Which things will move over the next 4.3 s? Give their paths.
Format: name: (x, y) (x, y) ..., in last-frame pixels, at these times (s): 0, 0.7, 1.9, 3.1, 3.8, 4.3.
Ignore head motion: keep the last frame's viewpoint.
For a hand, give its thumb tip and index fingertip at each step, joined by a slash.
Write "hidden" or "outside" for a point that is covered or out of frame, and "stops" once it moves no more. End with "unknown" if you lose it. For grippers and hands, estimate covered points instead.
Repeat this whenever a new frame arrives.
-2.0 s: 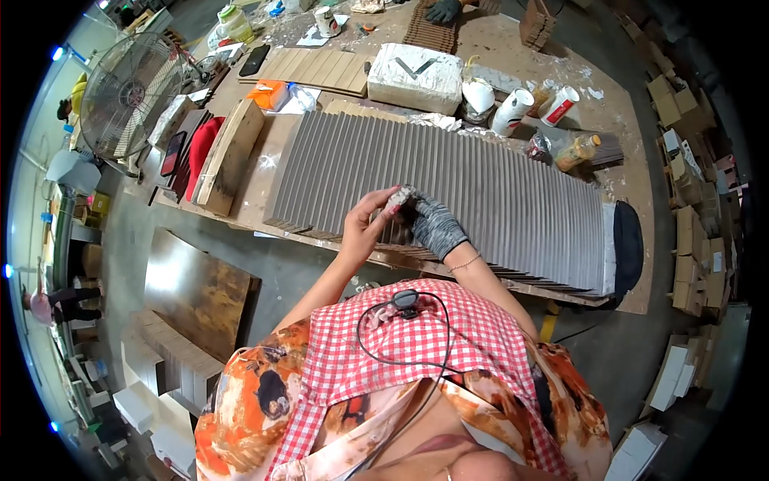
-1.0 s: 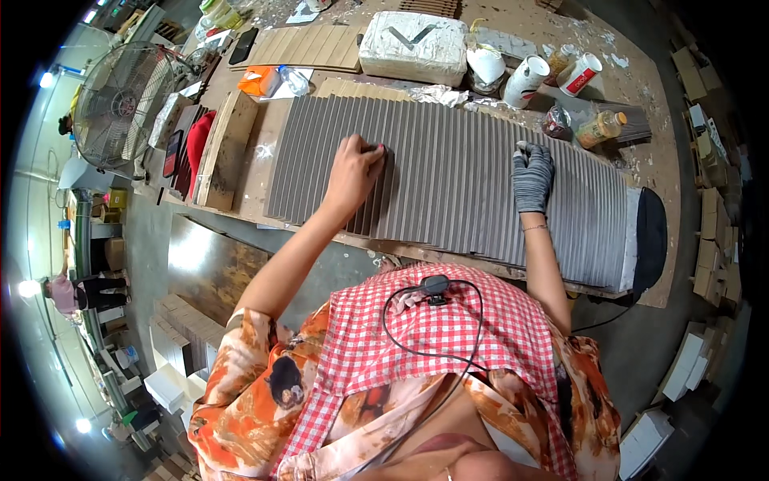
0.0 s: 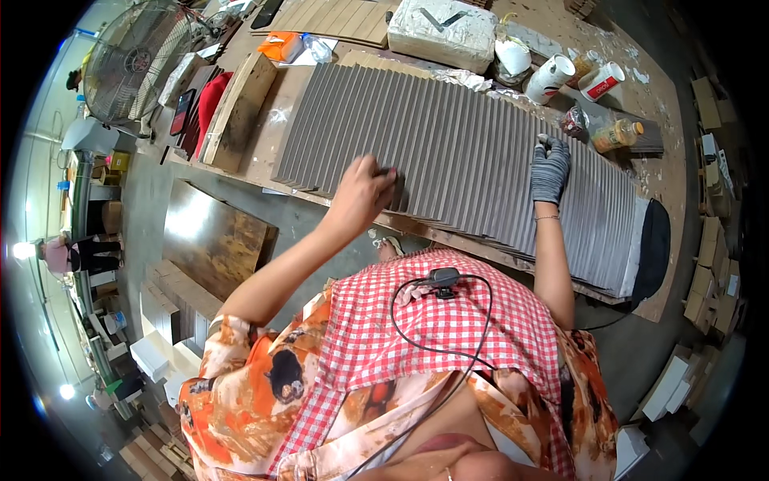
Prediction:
small gray sanding block: (389, 173) (384, 177) (394, 58) (378, 170) (378, 194) (405, 170)
left hand: (390, 188)/(394, 173) (383, 188)/(385, 175) (397, 66)/(394, 58) (380, 176)/(378, 173) (377, 196)/(378, 186) (405, 179)/(407, 169)
right hand: (541, 145)/(542, 137) (544, 147)/(544, 139) (538, 149)/(539, 140) (545, 142)/(546, 135) (546, 130)/(550, 128) (543, 134)/(548, 132)

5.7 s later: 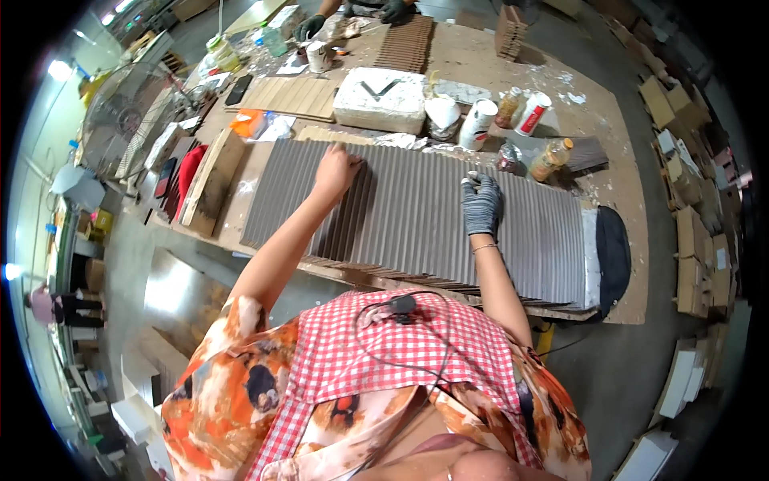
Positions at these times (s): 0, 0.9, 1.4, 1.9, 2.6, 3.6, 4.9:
small gray sanding block: (358, 160) (349, 197) (292, 194) (290, 191) (275, 198) (269, 208) (349, 158)
white Pepsi paper cup: (477, 124) (477, 124) (477, 124) (477, 124) (477, 124) (478, 128) (348, 212)
left hand: (358, 164)/(356, 160) (349, 203)/(347, 197) (292, 197)/(287, 190) (291, 192)/(288, 186) (271, 204)/(270, 197) (267, 215)/(265, 207) (347, 171)/(339, 150)
right hand: (469, 182)/(474, 176) (469, 180)/(475, 175) (474, 181)/(478, 175) (473, 179)/(476, 172) (468, 188)/(471, 181) (477, 119)/(499, 100) (375, 209)/(385, 189)

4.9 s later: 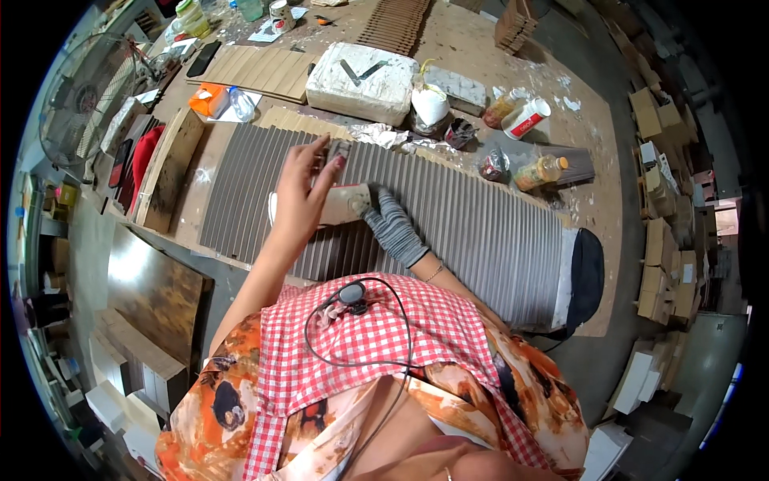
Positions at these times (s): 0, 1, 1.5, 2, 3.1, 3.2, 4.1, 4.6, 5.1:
small gray sanding block: (338, 150) (349, 177) (345, 176) (346, 175) (348, 177) (347, 175) (349, 177) (351, 185) (355, 190)
white Pepsi paper cup: (329, 206) (320, 227) stops
left hand: (335, 165)/(327, 140) (354, 191)/(355, 168) (349, 196)/(351, 166) (348, 198)/(351, 167) (347, 199)/(349, 164) (349, 197)/(348, 164) (352, 195)/(344, 162) (351, 202)/(349, 169) (355, 206)/(355, 175)
right hand: (357, 204)/(368, 181) (470, 130)/(473, 125) (477, 126)/(479, 123) (474, 133)/(474, 128) (488, 129)/(490, 130) (494, 130)/(496, 130) (510, 136)/(507, 132) (416, 180)/(405, 178) (405, 179)/(399, 174)

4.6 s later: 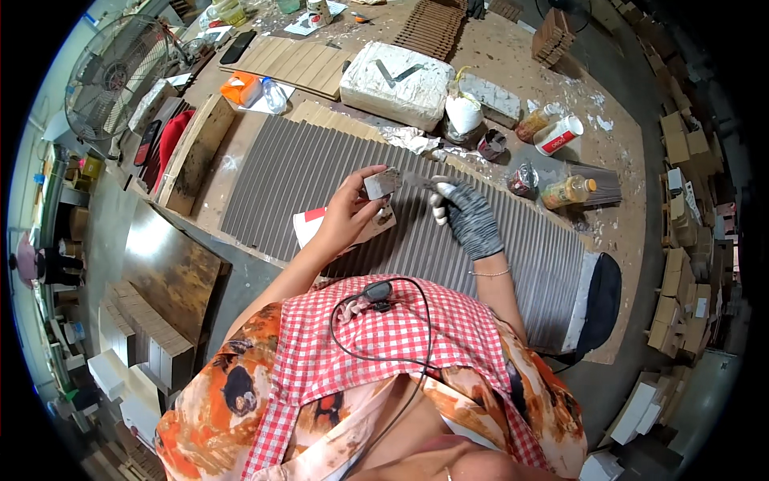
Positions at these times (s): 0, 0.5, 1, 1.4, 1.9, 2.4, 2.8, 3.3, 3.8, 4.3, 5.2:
thin metal blade: (417, 180) (414, 181) (413, 181) (407, 191) (406, 184) (413, 196) (424, 183) (415, 186) (414, 194) (412, 188) (401, 199)
right hand: (446, 185)/(436, 182) (436, 183)/(430, 178) (435, 186)/(431, 180) (423, 214)/(423, 207) (417, 212)/(417, 205) (433, 199)/(432, 194) (445, 193)/(443, 188) (423, 215)/(426, 210) (434, 197)/(430, 193) (425, 202)/(426, 195) (420, 211)/(419, 206)

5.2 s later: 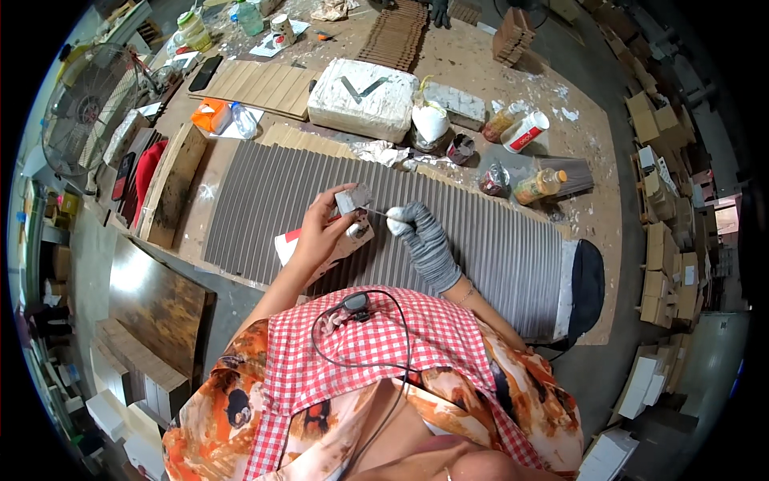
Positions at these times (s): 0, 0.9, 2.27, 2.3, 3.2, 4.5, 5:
small gray sanding block: (353, 198) (358, 202) (256, 163) (249, 164) (273, 196) (344, 208) (390, 185)
white Pepsi paper cup: (324, 243) (324, 243) (361, 215) (379, 199) (485, 148) (465, 136) (465, 136)
thin metal blade: (375, 212) (449, 146) hidden hidden hidden hidden hidden
left hand: (354, 215)/(354, 187) (355, 218)/(357, 190) (258, 173)/(261, 158) (252, 176)/(255, 161) (280, 206)/(271, 185) (345, 226)/(336, 194) (328, 226)/(310, 193)
right hand: (394, 222)/(393, 217) (461, 155)/(461, 153) (385, 242)/(384, 191) (402, 224)/(407, 178) (491, 152)/(523, 133) (351, 220)/(342, 212) (397, 186)/(385, 188)

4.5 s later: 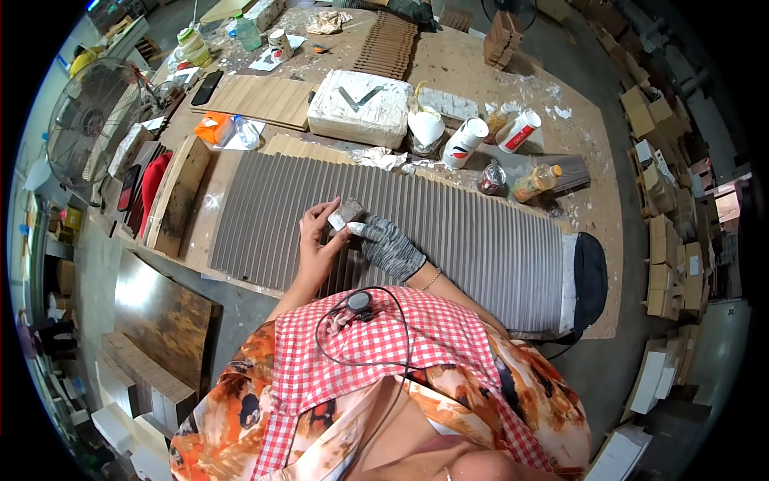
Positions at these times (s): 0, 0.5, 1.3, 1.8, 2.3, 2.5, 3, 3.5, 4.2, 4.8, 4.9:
small gray sanding block: (345, 214) (389, 190) (430, 196) (418, 190) (381, 248) (377, 265) (394, 159) (368, 152) (343, 198) (322, 234) (322, 247)
left hand: (347, 231)/(337, 201) (330, 232)/(312, 201) (182, 257)/(194, 253) (187, 256)/(202, 262) stops
right hand: (353, 225)/(343, 218) (397, 191)/(384, 193) (442, 195)/(425, 198) (426, 182)/(418, 177) (389, 261)/(384, 237) (388, 275)/(380, 252) (398, 169)/(396, 153) (370, 163)/(373, 146) (349, 209)/(347, 188) (332, 245)/(324, 225) (330, 255)/(321, 236)

